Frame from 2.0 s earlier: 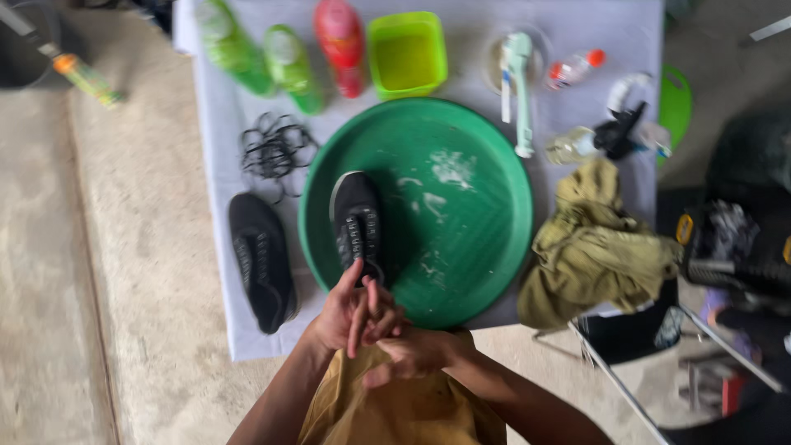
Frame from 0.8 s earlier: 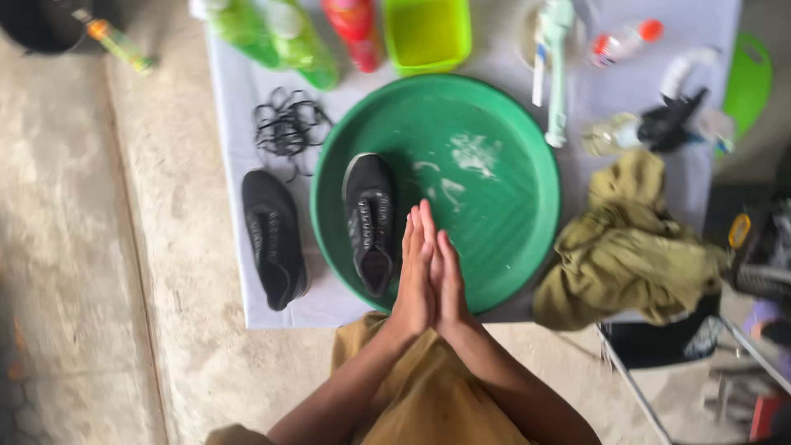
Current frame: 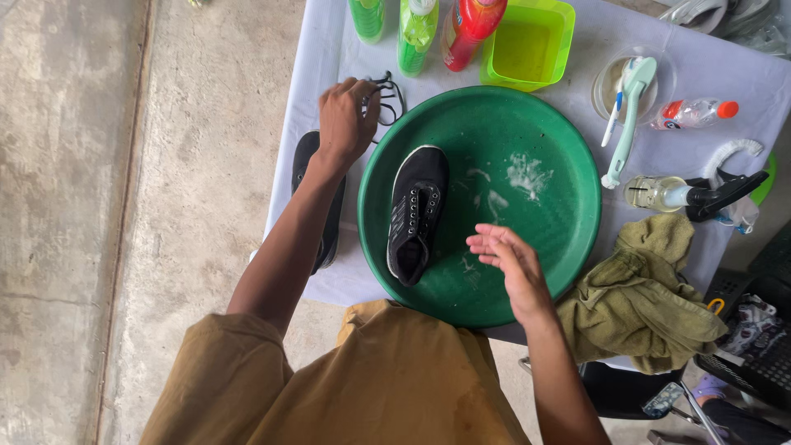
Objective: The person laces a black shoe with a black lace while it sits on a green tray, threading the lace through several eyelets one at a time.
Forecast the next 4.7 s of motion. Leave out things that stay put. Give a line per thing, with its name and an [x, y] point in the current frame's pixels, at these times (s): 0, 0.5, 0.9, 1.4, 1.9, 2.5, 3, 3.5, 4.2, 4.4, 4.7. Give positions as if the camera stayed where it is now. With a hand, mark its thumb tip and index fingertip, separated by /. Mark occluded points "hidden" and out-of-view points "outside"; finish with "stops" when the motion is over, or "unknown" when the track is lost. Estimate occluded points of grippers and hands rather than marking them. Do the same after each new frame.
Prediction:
black canvas shoe: [417, 214] [417, 214] [417, 214] [417, 214] [417, 214] [417, 214] [417, 214] [422, 174] stops
black shoelace: [377, 99] [455, 139] [515, 153] [531, 190] [539, 196] [548, 203] [537, 202] [508, 207] [545, 189] [543, 189] [537, 189]
left hand: [378, 98]/[377, 93] [438, 143]/[436, 136] [372, 134]/[365, 131] [468, 180]/[459, 174] [413, 165]/[406, 164] [449, 222]/[450, 221] [410, 210]/[405, 190] [423, 210]/[411, 176] [422, 208]/[414, 177] stops
right hand: [495, 239]/[476, 228] [465, 152]/[463, 152] [679, 182]/[670, 208] [585, 214]/[615, 164] [605, 195]/[602, 194] [442, 236]/[444, 205] [482, 233]/[482, 233] [451, 163]/[457, 159] [422, 163]/[422, 160] stops

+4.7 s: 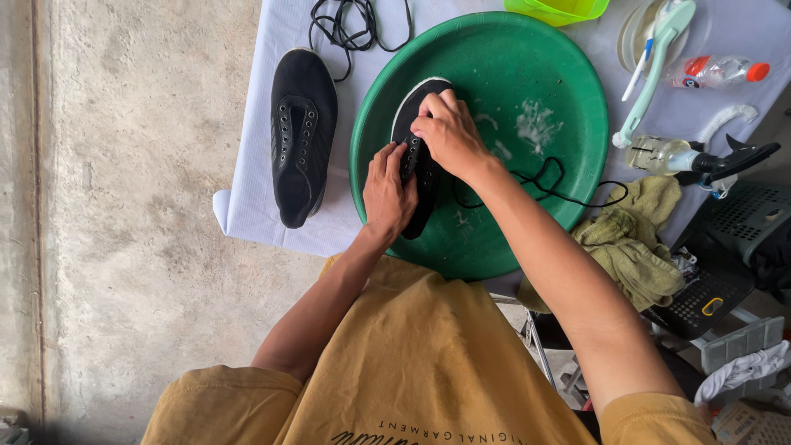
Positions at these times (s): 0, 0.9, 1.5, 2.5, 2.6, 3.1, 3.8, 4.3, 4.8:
black canvas shoe: [421, 161] [454, 158] [484, 170] [456, 175] [447, 177] [435, 170] stops
black shoelace: [541, 182] [538, 191] [547, 193] [565, 217] [556, 220] [531, 195] [530, 194] [538, 207] [526, 189]
left hand: [411, 175]/[403, 143] [416, 160]/[423, 132] [416, 165]/[429, 138] [411, 160]/[423, 137] [412, 158]/[423, 135] [415, 158]/[423, 133] [406, 158]/[418, 129] [404, 159]/[419, 133] [419, 164]/[421, 138]
right hand: [418, 131]/[417, 132] [420, 150]/[424, 142] [415, 147]/[423, 144] [441, 280]/[442, 286] [447, 288]/[448, 289] [433, 171]/[437, 156] [424, 180]/[426, 187] [462, 247]/[461, 260] [461, 254]/[475, 253]

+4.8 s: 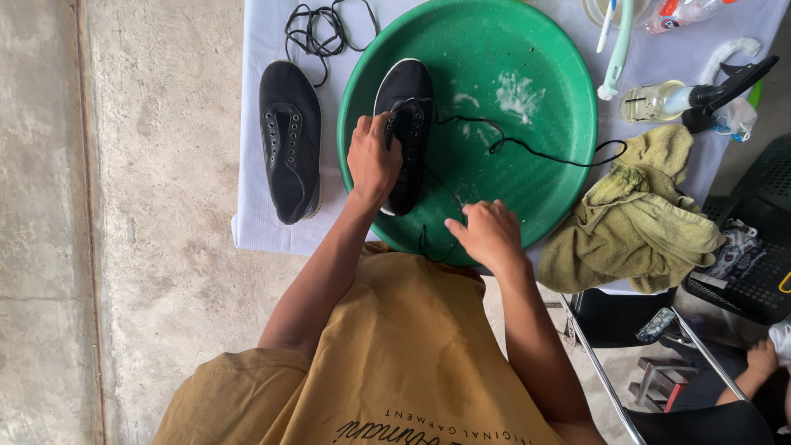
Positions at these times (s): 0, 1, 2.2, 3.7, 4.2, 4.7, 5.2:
black canvas shoe: [404, 133] [399, 133] [400, 146] [400, 146] [404, 146] [409, 148] [411, 149]
black shoelace: [497, 142] [489, 145] [492, 121] [540, 118] [483, 53] [486, 46] [483, 46]
left hand: [391, 140]/[388, 115] [384, 137]/[391, 109] [417, 99]/[415, 122] [431, 125]/[426, 120] [410, 140]/[412, 127] [421, 141]/[420, 130] [423, 140]/[422, 127]
right hand: [447, 218]/[462, 217] [410, 167]/[414, 164] [586, 153]/[578, 167] outside [460, 123]/[450, 112] [438, 130]/[440, 119] [450, 123]/[456, 117]

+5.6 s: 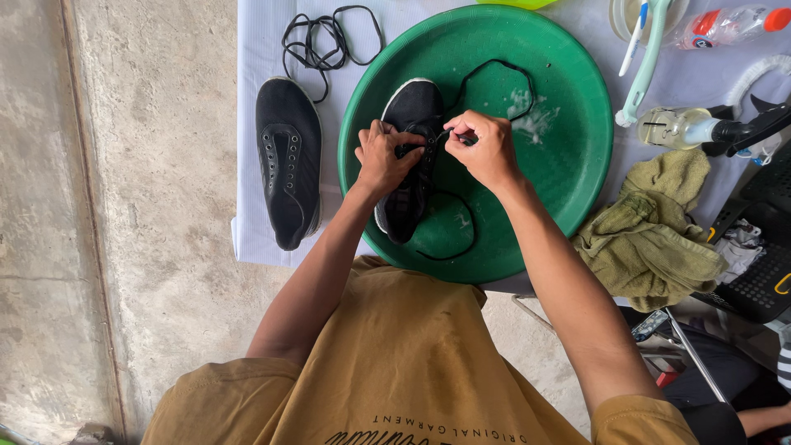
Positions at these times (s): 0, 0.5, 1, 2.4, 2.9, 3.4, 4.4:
right hand: [450, 135]/[460, 136] [448, 137]/[457, 137] [449, 141]/[454, 139] [439, 150]/[437, 143] [434, 140]/[438, 135] stops

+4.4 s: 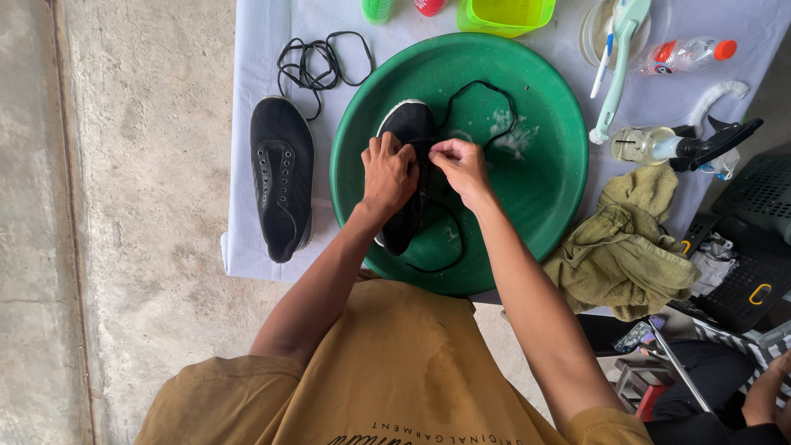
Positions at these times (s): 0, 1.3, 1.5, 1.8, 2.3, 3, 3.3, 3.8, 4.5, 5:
black canvas shoe: [405, 173] [403, 178] [399, 174] [400, 176] [424, 186] [396, 159] stops
black shoelace: [480, 85] [485, 126] [478, 134] [463, 144] [489, 140] [425, 243] [463, 325] [540, 277] [486, 162] [481, 168]
left hand: [416, 164]/[412, 159] [411, 138]/[430, 124] [411, 137]/[428, 123] [402, 171]/[422, 139] [439, 191]/[448, 170] [413, 145]/[415, 131] [413, 145]/[413, 131] [415, 150]/[414, 135] [398, 194]/[382, 169] [379, 193]/[375, 169]
right hand: [429, 154]/[430, 150] [419, 174]/[418, 182] [409, 211]/[412, 214] [437, 223]/[432, 235] [425, 216]/[421, 235] [424, 300]/[426, 315] outside outside [484, 188]/[492, 169] [419, 184]/[424, 190]

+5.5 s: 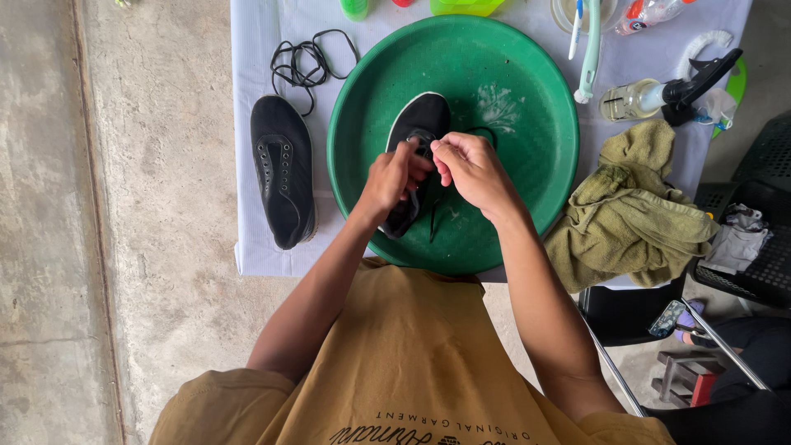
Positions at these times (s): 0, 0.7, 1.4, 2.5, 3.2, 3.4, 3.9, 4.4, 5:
black canvas shoe: [415, 158] [424, 175] [424, 175] [409, 163] [406, 159] [406, 154] [417, 147] stops
black shoelace: [445, 161] [463, 140] [533, 81] [454, 134] [451, 134] [443, 133] [454, 131] stops
left hand: [410, 143]/[425, 169] [439, 102]/[419, 130] [516, 170]/[522, 171] [423, 142]/[431, 130] [425, 129]/[419, 124] [420, 121]/[411, 116] [408, 101]/[417, 95] [427, 132]/[427, 124] [430, 120]/[419, 112]
right hand: [433, 145]/[436, 167] [485, 130]/[493, 142] [559, 88]/[565, 90] [439, 198]/[442, 210] [436, 194]/[441, 207] [435, 197]/[441, 208] [458, 201]/[453, 211] [462, 185]/[471, 196] [457, 172]/[460, 189]

